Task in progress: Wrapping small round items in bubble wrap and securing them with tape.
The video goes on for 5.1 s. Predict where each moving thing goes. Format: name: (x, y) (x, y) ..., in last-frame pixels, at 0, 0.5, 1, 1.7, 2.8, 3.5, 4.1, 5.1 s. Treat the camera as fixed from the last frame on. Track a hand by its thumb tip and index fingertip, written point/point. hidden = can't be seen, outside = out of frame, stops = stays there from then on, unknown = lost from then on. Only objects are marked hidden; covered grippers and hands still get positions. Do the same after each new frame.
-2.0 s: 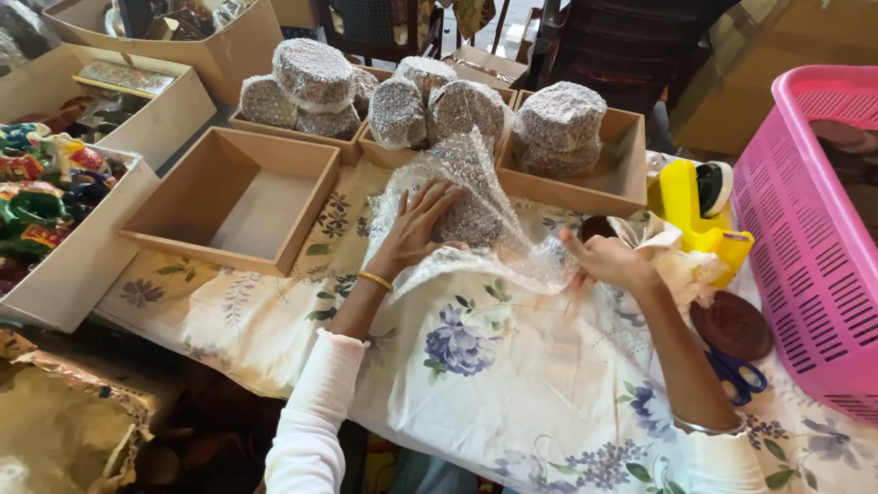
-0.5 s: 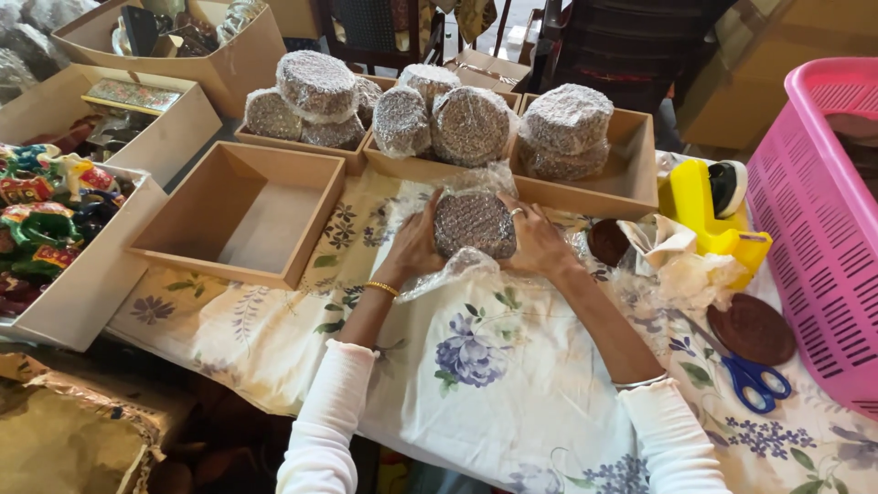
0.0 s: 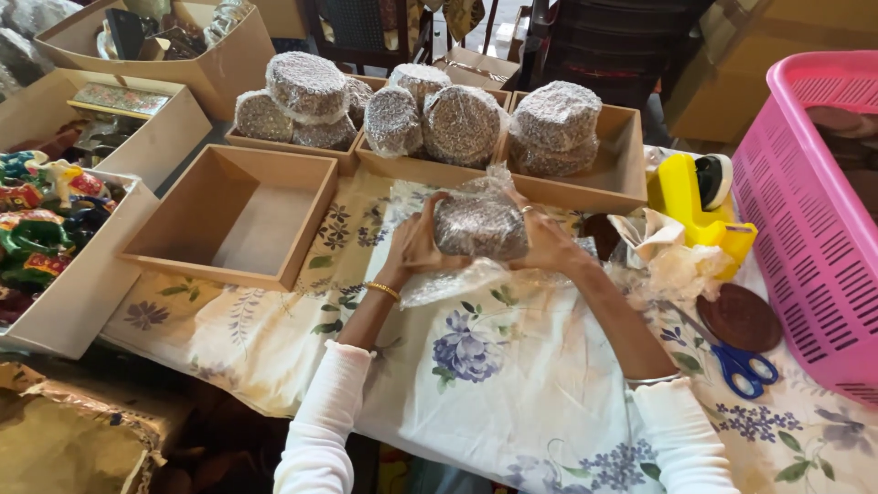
round dark wooden coaster box: (479, 226) (549, 268) (534, 273) (531, 264) stops
clear bubble wrap sheet: (469, 239) (538, 246) (536, 269) (535, 263) (540, 259) (528, 267) (536, 257) (559, 277)
left hand: (471, 263)/(444, 196) (502, 256)/(517, 249) (485, 261)/(502, 258) (527, 358)/(514, 307) (532, 287)/(533, 275) (541, 296)/(541, 267) (612, 348)/(613, 295) (599, 377)/(639, 374)
right hand: (502, 268)/(507, 185) (578, 283)/(596, 223) (591, 253)/(581, 250) (607, 246)/(637, 205) (595, 276)/(586, 215) (577, 271)/(604, 273) (614, 238)/(636, 222) (752, 445)/(756, 402)

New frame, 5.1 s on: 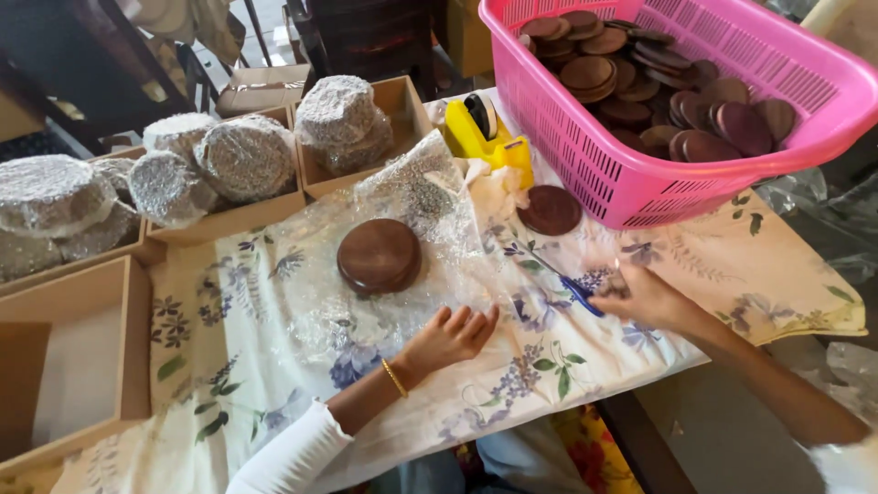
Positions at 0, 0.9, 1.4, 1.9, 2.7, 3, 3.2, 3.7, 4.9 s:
round dark wooden coaster box: (379, 255) (379, 255) (379, 255) (379, 255) (379, 255) (367, 255) (369, 254) (369, 246) (363, 213)
clear bubble wrap sheet: (401, 254) (378, 256) (371, 259) (363, 258) (358, 246) (375, 252) stops
blue-handled scissors: (573, 288) (541, 379) (497, 360) (506, 349) (375, 269) (450, 295) (449, 298) (453, 293) (464, 295)
left hand: (470, 321)/(494, 302) (470, 321)/(489, 302) (470, 317)/(485, 304) (493, 334)/(481, 306) (388, 303)/(380, 240) (393, 294)/(379, 233) (398, 291)/(379, 226) (387, 288)/(379, 215) (370, 216)/(393, 189)
right hand: (595, 304)/(586, 269) (561, 400)/(565, 399) (521, 390)/(557, 383) (528, 364)/(528, 373) (376, 291)/(369, 248) (465, 290)/(447, 277) (471, 298)/(452, 283) (466, 299)/(451, 277) (465, 300)/(454, 275)

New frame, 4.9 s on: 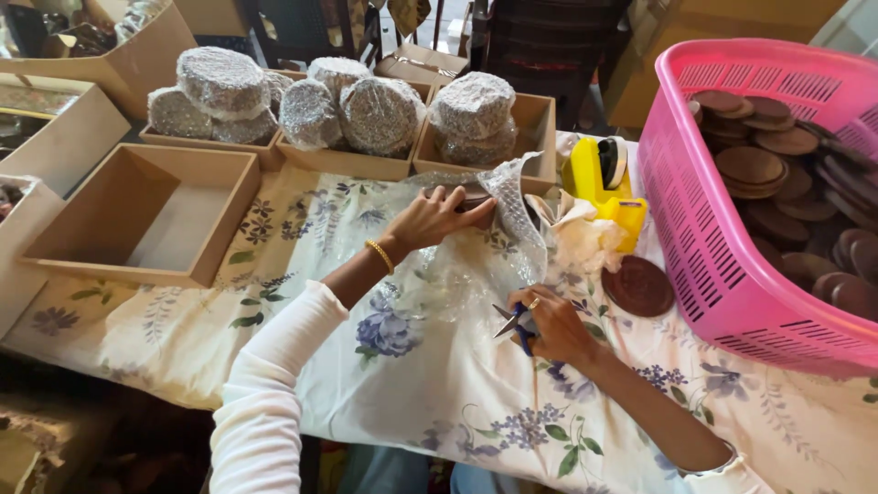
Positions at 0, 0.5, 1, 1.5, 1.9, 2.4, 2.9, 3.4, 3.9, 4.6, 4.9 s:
round dark wooden coaster box: (461, 206) (298, 192) (277, 213) stops
clear bubble wrap sheet: (477, 247) (477, 247) (438, 235) (470, 306) (266, 229) (361, 274) (389, 259) (343, 256) (348, 216) (341, 199) (339, 211)
blue-handled scissors: (517, 322) (507, 321) (504, 344) (600, 250) (511, 303) (511, 306) (504, 255) (485, 270) (490, 290) (482, 282) (494, 266)
left hand: (465, 215)/(497, 199) (293, 180)/(259, 169) (364, 221)/(357, 203) (411, 299)/(421, 277) (392, 261)/(391, 244) (423, 260)/(452, 239) (420, 256)/(443, 242) (326, 179)/(332, 176) (448, 251)/(482, 275) (438, 240)/(447, 233) (445, 239)/(452, 225)
right hand: (515, 333)/(516, 304) (508, 331)/(507, 304) (518, 329)/(502, 309) (566, 262)/(570, 265) (477, 325)/(482, 300) (489, 313)/(485, 306) (452, 275)/(486, 239) (473, 271)/(486, 257) (491, 282)/(491, 278) (478, 312)/(491, 277) (488, 287)/(492, 254)

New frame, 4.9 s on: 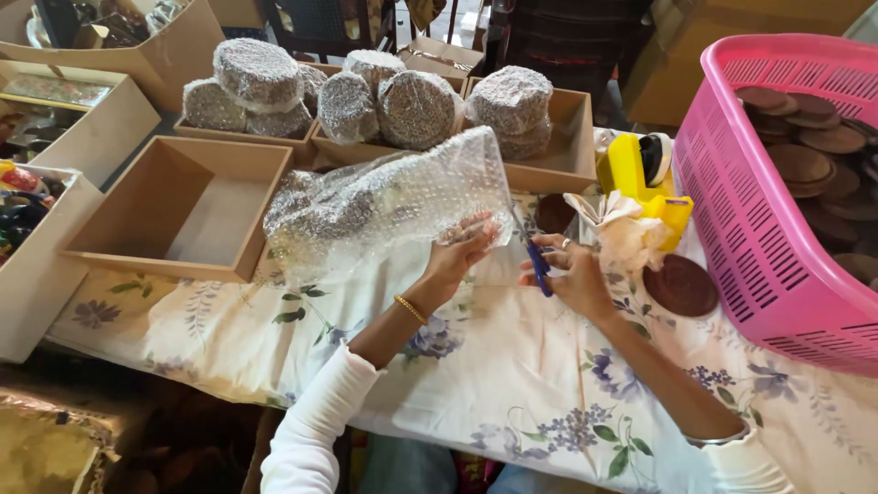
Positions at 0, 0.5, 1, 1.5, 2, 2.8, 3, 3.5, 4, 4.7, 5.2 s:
clear bubble wrap sheet: (390, 202) (384, 194) (368, 178) (374, 176) (383, 158) (341, 149) (345, 175) (338, 188) (347, 171) (360, 157) (364, 155)
blue-handled scissors: (534, 257) (522, 288) (521, 284) (524, 283) (520, 283) (520, 284) (519, 284) (524, 288) (523, 287) (522, 281) (533, 270)
left hand: (484, 231)/(489, 217) (479, 219)/(473, 207) (505, 246)/(498, 215) (507, 250)/(506, 220) (496, 243)/(513, 222) (495, 230)/(499, 222) (495, 230)/(501, 223) (507, 259)/(506, 263) (500, 259)/(506, 260) (446, 213)/(443, 200) (468, 203)/(474, 194)
right hand: (528, 277)/(532, 245) (494, 311)/(521, 273) (495, 308)/(521, 276) (495, 308)/(521, 278) (495, 312)/(521, 281) (504, 302)/(521, 283) (499, 308)/(522, 288) (498, 310)/(525, 287) (499, 308)/(532, 292) (507, 308)/(531, 276) (518, 291)/(542, 265)

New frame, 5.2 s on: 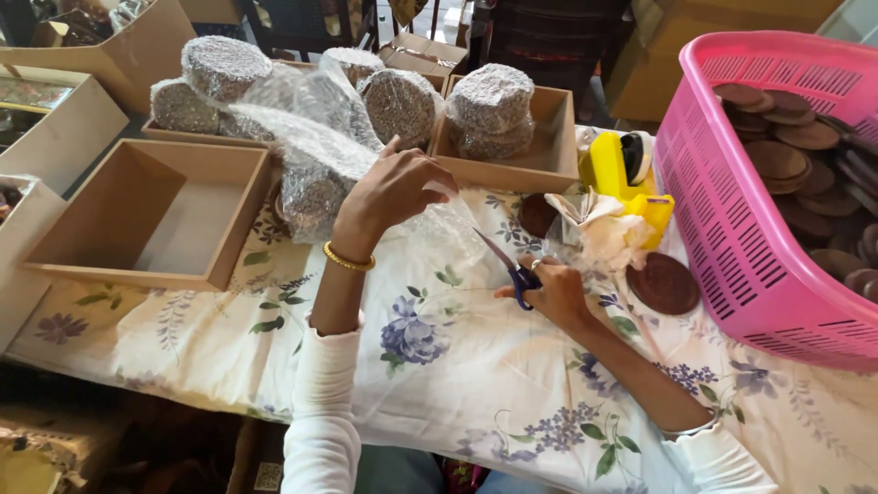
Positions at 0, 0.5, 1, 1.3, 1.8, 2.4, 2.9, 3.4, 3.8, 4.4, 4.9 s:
clear bubble wrap sheet: (336, 154) (334, 155) (335, 162) (342, 160) (344, 171) (367, 162) (360, 166) (367, 160) (367, 159) (364, 177) (363, 168)
blue-handled scissors: (514, 270) (511, 271) (509, 275) (510, 273) (511, 273) (513, 275) (510, 265) (520, 254) (516, 264) stops
left hand: (446, 203)/(452, 194) (441, 194)/(451, 193) (458, 209)/(464, 209) (463, 215)/(468, 214) (470, 226)/(468, 228) (474, 234)/(497, 200) (472, 235)/(491, 213) (471, 234)/(502, 192) (473, 242)/(514, 175) (485, 253)/(519, 158) (460, 259)/(492, 203)
right hand: (499, 292)/(523, 266) (508, 292)/(516, 269) (492, 309)/(514, 269) (492, 310)/(515, 269) (494, 302)/(519, 269) (494, 309)/(520, 271) (499, 287)/(519, 251) (533, 270)/(532, 232) (502, 281)/(522, 253) (498, 292)/(521, 258) (505, 288)/(521, 258)

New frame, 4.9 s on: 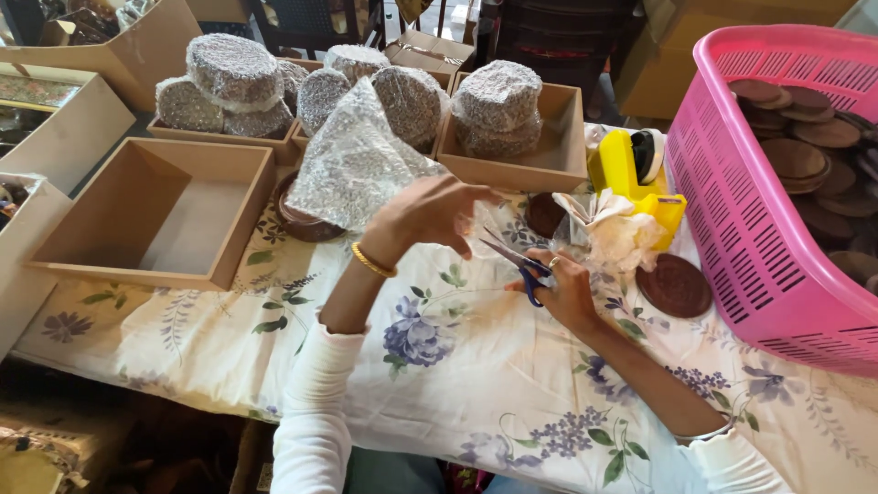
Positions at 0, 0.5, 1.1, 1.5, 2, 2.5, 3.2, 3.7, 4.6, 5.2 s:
clear bubble wrap sheet: (368, 165) (372, 159) (376, 159) (417, 159) (381, 154) (389, 174) (379, 166) (392, 166) (397, 198) (422, 193)
blue-handled scissors: (523, 263) (518, 264) (518, 264) (520, 268) (520, 271) (519, 276) (519, 270) (515, 273) (511, 308) (554, 254)
left hand: (466, 256)/(498, 199) (463, 220)/(460, 207) (462, 240)/(465, 223) (463, 242)/(464, 220) (434, 231)/(428, 177) (440, 215)/(447, 200) (443, 233)/(430, 173) (416, 212)/(428, 184) (476, 193)/(481, 158) (439, 182)/(451, 154)
right hand: (511, 285)/(528, 255) (526, 280)/(530, 256) (505, 286)/(526, 257) (515, 284)/(530, 257) (505, 290)/(528, 260) (503, 298)/(524, 261) (505, 290)/(527, 260) (499, 299)/(522, 264) (497, 327)/(529, 285) (532, 271)/(562, 259)

